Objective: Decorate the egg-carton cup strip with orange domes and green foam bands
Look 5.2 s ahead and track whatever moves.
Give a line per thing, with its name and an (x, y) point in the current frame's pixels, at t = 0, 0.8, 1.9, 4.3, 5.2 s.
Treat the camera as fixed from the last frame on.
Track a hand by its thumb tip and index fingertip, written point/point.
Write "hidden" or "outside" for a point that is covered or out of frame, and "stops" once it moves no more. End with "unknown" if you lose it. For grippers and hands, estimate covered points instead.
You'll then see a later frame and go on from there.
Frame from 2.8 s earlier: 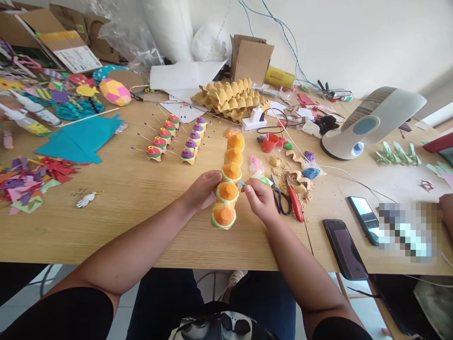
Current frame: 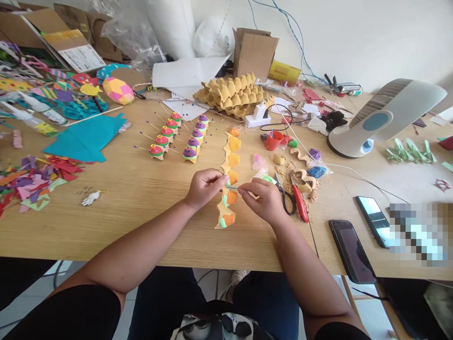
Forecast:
egg-carton strip with orange domes: (231, 178) (230, 178) (229, 178) (243, 186) (237, 194)
thin blue sculpting tool: (236, 189) (236, 189) (236, 188) hidden (267, 178)
left hand: (227, 177)/(222, 188) (227, 178)/(219, 189) (226, 177)/(218, 189) (236, 192)/(238, 191) (233, 177)/(233, 178)
right hand: (241, 189)/(238, 191) (242, 189)/(239, 191) (242, 189)/(239, 192) (251, 174)/(251, 184) (270, 166)/(269, 175)

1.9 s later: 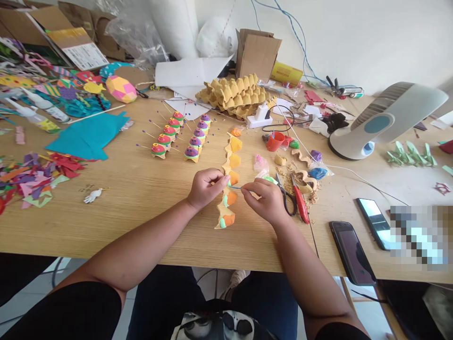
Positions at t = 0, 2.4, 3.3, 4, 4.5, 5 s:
egg-carton strip with orange domes: (231, 178) (246, 186) (239, 194) (237, 197) stops
thin blue sculpting tool: (238, 188) hidden (269, 179) (271, 180) (259, 189) (267, 174)
left hand: (229, 177)/(220, 189) (238, 192)/(240, 191) (235, 177)/(235, 178) (232, 178)/(233, 175) (246, 196)/(249, 191) (237, 182)/(236, 180)
right hand: (244, 189)/(241, 191) (253, 175)/(252, 184) (272, 167)/(271, 176) (277, 167)/(272, 179) (263, 180)/(256, 193) (258, 176)/(256, 172)

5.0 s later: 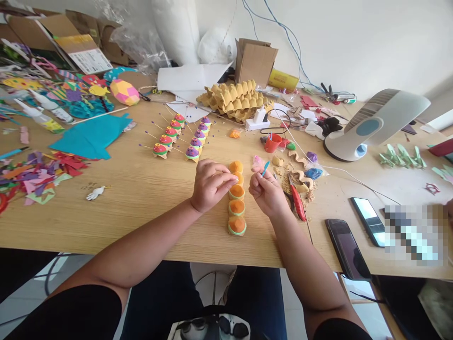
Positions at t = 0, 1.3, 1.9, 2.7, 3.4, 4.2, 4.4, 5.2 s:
thin blue sculpting tool: (264, 172) (262, 179) (256, 182) hidden hidden (249, 187) (245, 190) (248, 191)
small clear bag of green clay: (269, 180) (269, 180) (269, 180) (265, 177) (252, 175) (245, 181) (243, 183) (244, 186)
left hand: (235, 179)/(234, 178) (240, 187)/(242, 179) (241, 187)/(243, 179) (232, 175)/(234, 174) (236, 179)/(236, 177) (237, 179)/(237, 178) (238, 182)/(240, 177) (243, 191)/(245, 185)
right hand: (256, 174)/(254, 170) (250, 175)/(249, 184) (242, 179)/(243, 188) (258, 178)/(267, 172) (244, 180)/(248, 169) (238, 187)/(241, 170) (239, 188)/(237, 169) (242, 194)/(238, 165)

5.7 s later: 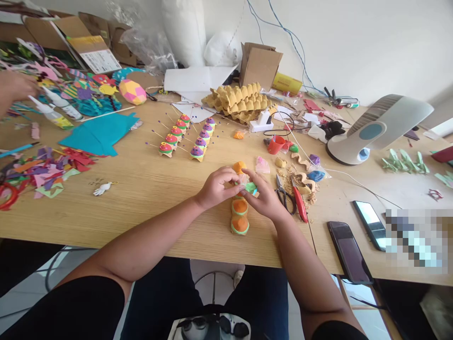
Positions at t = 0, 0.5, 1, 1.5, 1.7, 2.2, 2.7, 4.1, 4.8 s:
thin blue sculpting tool: (255, 193) (272, 184) (277, 183) (281, 182) (277, 184) (265, 188) (265, 186) (271, 174) (270, 174)
small clear bag of green clay: (249, 186) (256, 174) (267, 175) (263, 182) (258, 185) (250, 184) (251, 185) (264, 180) (263, 180)
light green clay piece: hidden hidden (236, 166) hidden hidden hidden hidden (229, 183) (229, 184)
left hand: (243, 186)/(240, 186) (232, 166)/(231, 166) (236, 170)/(235, 165) (236, 171)/(235, 172) (239, 174)/(237, 178) (244, 181)/(245, 179) (242, 180)/(242, 179) (232, 185)/(230, 183) (231, 183)/(230, 182)
right hand: (241, 191)/(240, 170) (256, 177)/(259, 174) (268, 171)/(265, 170) (266, 168)/(256, 175) (262, 170)/(253, 178) (251, 177)/(246, 180) (249, 179)/(247, 184) (268, 174)/(267, 168) (267, 172)/(264, 168)

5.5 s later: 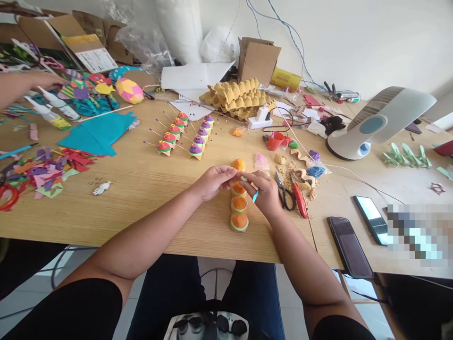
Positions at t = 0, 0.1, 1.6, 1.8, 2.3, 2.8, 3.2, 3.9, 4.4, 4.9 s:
thin blue sculpting tool: (255, 196) (256, 195) (262, 184) (262, 185) (262, 185) (263, 185) stops
left hand: (238, 171)/(238, 177) (234, 165)/(237, 173) (243, 181)/(246, 177) (244, 184)/(249, 178) (243, 183)/(248, 180) (243, 184)/(246, 180) (242, 182)/(247, 177) (242, 182)/(244, 181) (241, 182)/(240, 183) (241, 179)/(237, 180)
right hand: (240, 182)/(237, 176) (243, 180)/(240, 176) (241, 180)/(240, 182) (240, 183)/(241, 186) (239, 185)/(239, 187) (241, 182)/(239, 185) (240, 182)/(238, 182) (240, 182)/(240, 184) (244, 176)/(243, 188) (247, 174)/(244, 186)

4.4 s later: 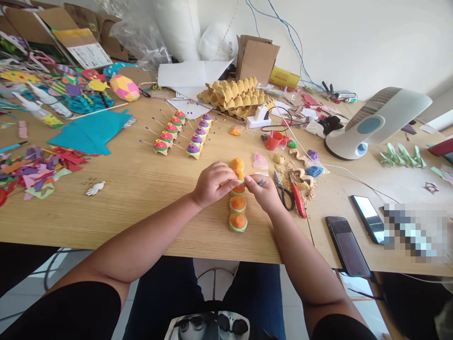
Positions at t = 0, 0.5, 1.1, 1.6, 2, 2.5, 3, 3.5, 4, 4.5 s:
thin blue sculpting tool: (261, 182) (264, 182) (263, 180) (268, 176) (268, 177) (268, 178) (264, 180) (264, 178) (264, 175) (257, 178)
light green clay piece: (241, 181) (242, 179) (242, 176) (243, 170) stops
left hand: (240, 182)/(238, 183) (239, 179)/(236, 180) (236, 174)/(233, 178) (236, 171)/(236, 169) (242, 183)/(242, 167) (242, 179)/(240, 172) (238, 173)/(236, 173) (237, 171)/(240, 168) (236, 170)/(234, 169) (236, 171)/(234, 169)
right hand: (243, 176)/(242, 188) (246, 174)/(243, 185) (250, 171)/(247, 187) (250, 171)/(249, 174) (249, 172)/(249, 174) (248, 174)/(247, 174) (246, 174)/(245, 178) (248, 170)/(247, 177) (251, 169)/(247, 174) (247, 175)/(248, 180)

